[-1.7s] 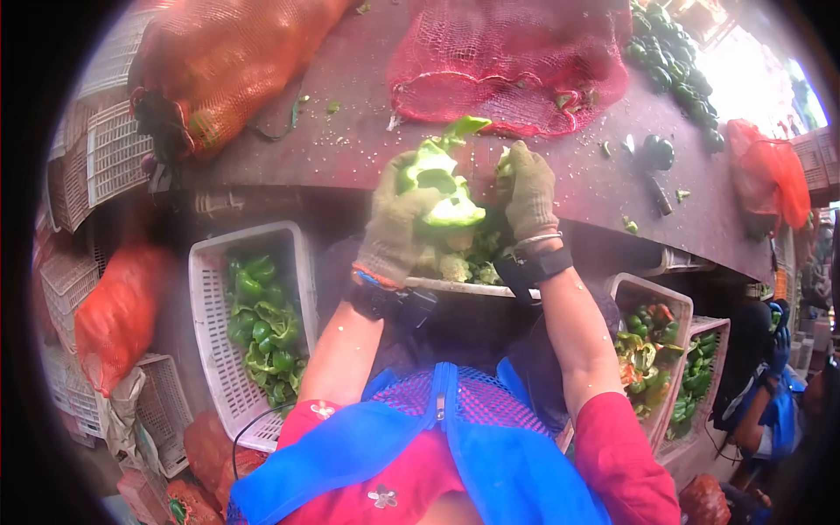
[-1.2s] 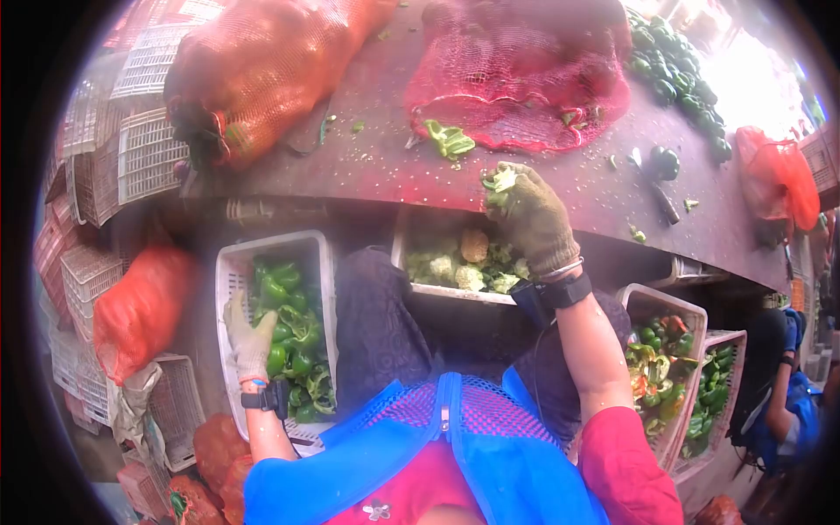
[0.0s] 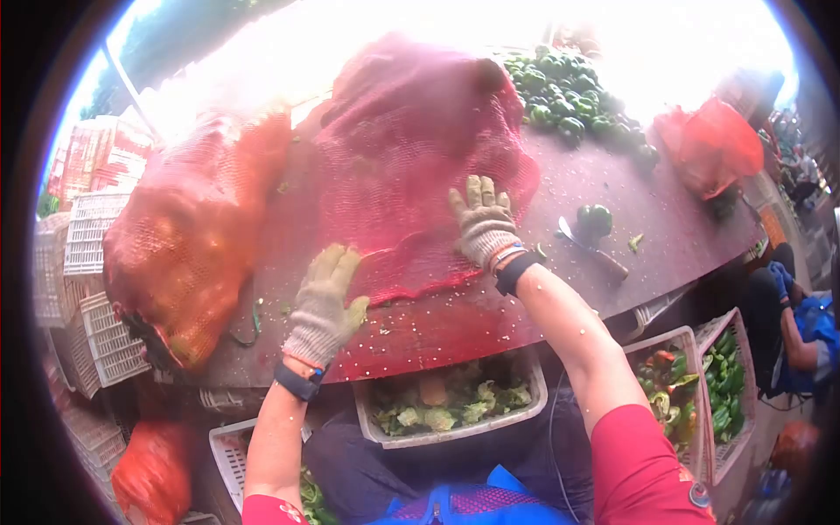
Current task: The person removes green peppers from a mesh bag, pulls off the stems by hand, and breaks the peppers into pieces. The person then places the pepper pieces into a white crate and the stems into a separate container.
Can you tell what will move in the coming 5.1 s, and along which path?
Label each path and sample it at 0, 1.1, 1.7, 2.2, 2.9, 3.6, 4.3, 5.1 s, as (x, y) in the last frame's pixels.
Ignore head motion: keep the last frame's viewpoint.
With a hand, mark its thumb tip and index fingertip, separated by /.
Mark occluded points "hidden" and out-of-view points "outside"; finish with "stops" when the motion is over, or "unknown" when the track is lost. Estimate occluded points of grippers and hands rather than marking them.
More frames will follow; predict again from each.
red mesh bag: (413, 171) (397, 157) (399, 149) (406, 139) (408, 130) (403, 123) (402, 131) (404, 150)
large green pepper: hidden hidden hidden hidden (368, 193) (362, 193) (367, 187) (371, 224)
glossy green pepper: hidden hidden (383, 272) (383, 272) (396, 209) (398, 208) (400, 210) (412, 228)
left hand: (357, 304)/(351, 257) (293, 200)/(303, 185) (280, 172)/(280, 151) (412, 184)/(416, 177) (365, 170)/(363, 166) (353, 168)/(350, 165) (355, 170)/(351, 167) (365, 183)/(358, 179)
right hand: (458, 232)/(460, 190) (438, 172)/(440, 182) (387, 212)/(388, 204) (447, 179)/(443, 171) (466, 144)/(463, 136) (466, 144)/(464, 137) (452, 139)/(450, 134) (435, 155)/(434, 149)

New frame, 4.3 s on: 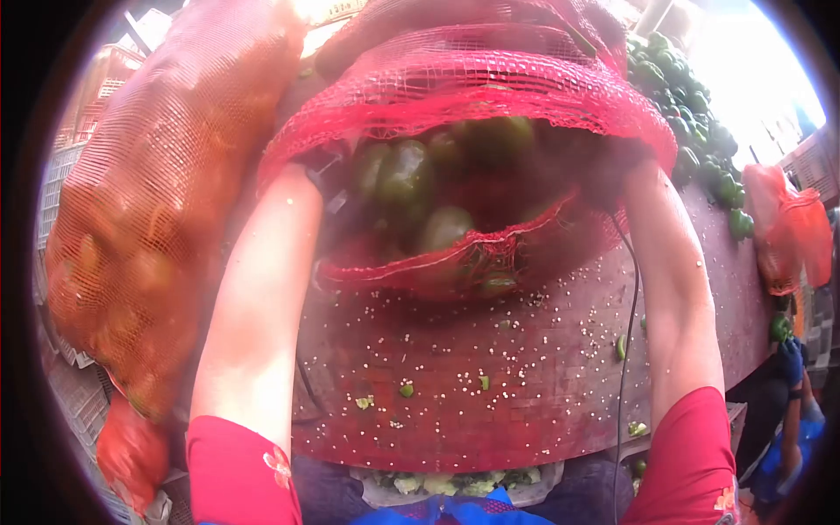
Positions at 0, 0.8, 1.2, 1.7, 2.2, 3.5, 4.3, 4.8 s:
red mesh bag: (470, 92) (473, 125) (459, 154) (472, 130) (515, 136) (462, 161) stops
large green pepper: (398, 180) (397, 249) (388, 309) (355, 331) stops
glossy green pepper: (446, 234) (463, 275) (451, 329) (478, 287) hidden (426, 354) stops
broken green pepper piece: hidden hidden hidden (559, 321) (559, 321) (559, 321) (461, 385) (485, 361)
left hand: (382, 149)/(376, 139) (397, 183)/(386, 167) (388, 253)/(375, 226) (501, 382)/(506, 364) (477, 351)/(521, 316) (387, 360)/(375, 313) outside/(421, 518) (412, 484)/(412, 465)
right hand: (553, 137)/(549, 124) (527, 162)/(523, 146) (502, 206)/(498, 183) (514, 283)/(497, 227) (575, 360)/(586, 335) (580, 446)/(594, 425) (453, 432)/(479, 402) (471, 336)/(497, 299)

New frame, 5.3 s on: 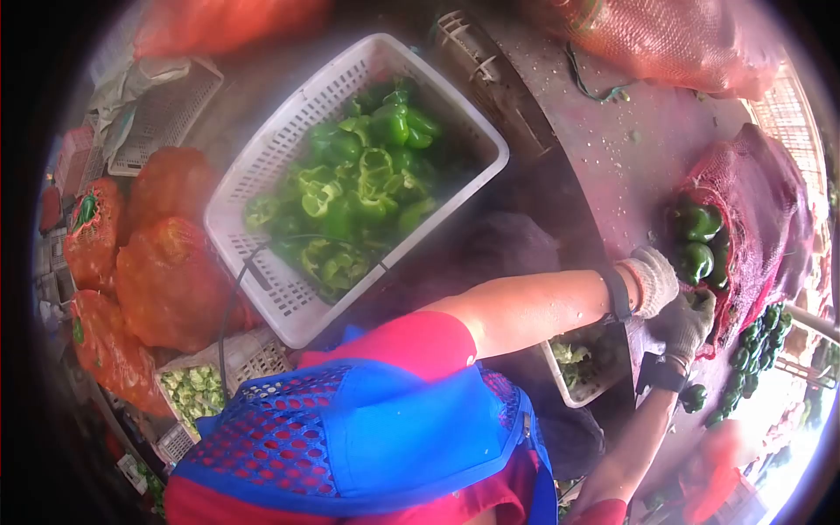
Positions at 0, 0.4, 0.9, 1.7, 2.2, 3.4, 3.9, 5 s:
broken green pepper piece: (693, 301) (448, 111) hidden hidden hidden hidden hidden hidden
small light green pepper: hidden hidden hidden hidden hidden (676, 374) hidden (665, 284)
left hand: (646, 299)/(646, 287) (633, 283)/(635, 271) (660, 270)/(655, 258) (645, 247)/(656, 239) (659, 267)/(670, 262) (665, 387)/(692, 344) (649, 314)/(659, 295) (662, 287)/(672, 269)
right hand: (683, 284)/(696, 283) (723, 280)/(735, 274) (465, 359)/(467, 359) (443, 367)/(439, 368) (460, 357)/(456, 358) (678, 395)/(683, 383) (673, 296)/(662, 293) (664, 291)/(676, 290)

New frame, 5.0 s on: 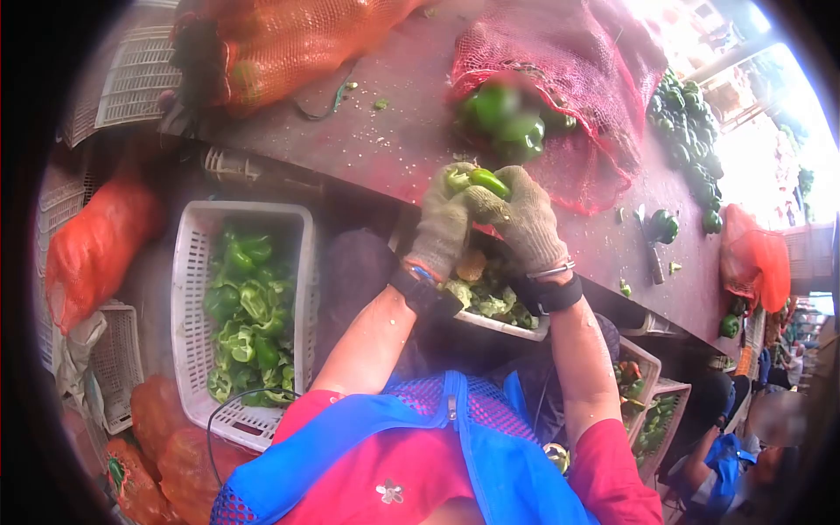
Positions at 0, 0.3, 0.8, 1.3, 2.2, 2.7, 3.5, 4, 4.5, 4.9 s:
glossy green pepper: (520, 136) (520, 136) (520, 136) (520, 136) (532, 133) (495, 189) (496, 180) (497, 175) (518, 195) (557, 182)
small light green pepper: (478, 182) (500, 184) (512, 219) (504, 216) hidden hidden hidden hidden hidden hidden
left hand: (479, 187)/(474, 164) (490, 195)/(492, 156) (525, 214)/(532, 206) (527, 230)/(524, 203) (546, 155)/(544, 112) (527, 203)/(510, 163) (468, 153)/(467, 160) (481, 186)/(468, 178) (476, 207)/(479, 187) (272, 209)/(276, 175)
right hand: (473, 190)/(500, 175) (496, 206)/(514, 197) (515, 227)/(520, 223) (530, 212)/(517, 219) (494, 245)/(512, 241) (533, 208)/(538, 199) (491, 142)/(482, 160) (528, 148)/(501, 158) (576, 177)/(547, 165) (604, 164)/(562, 153)

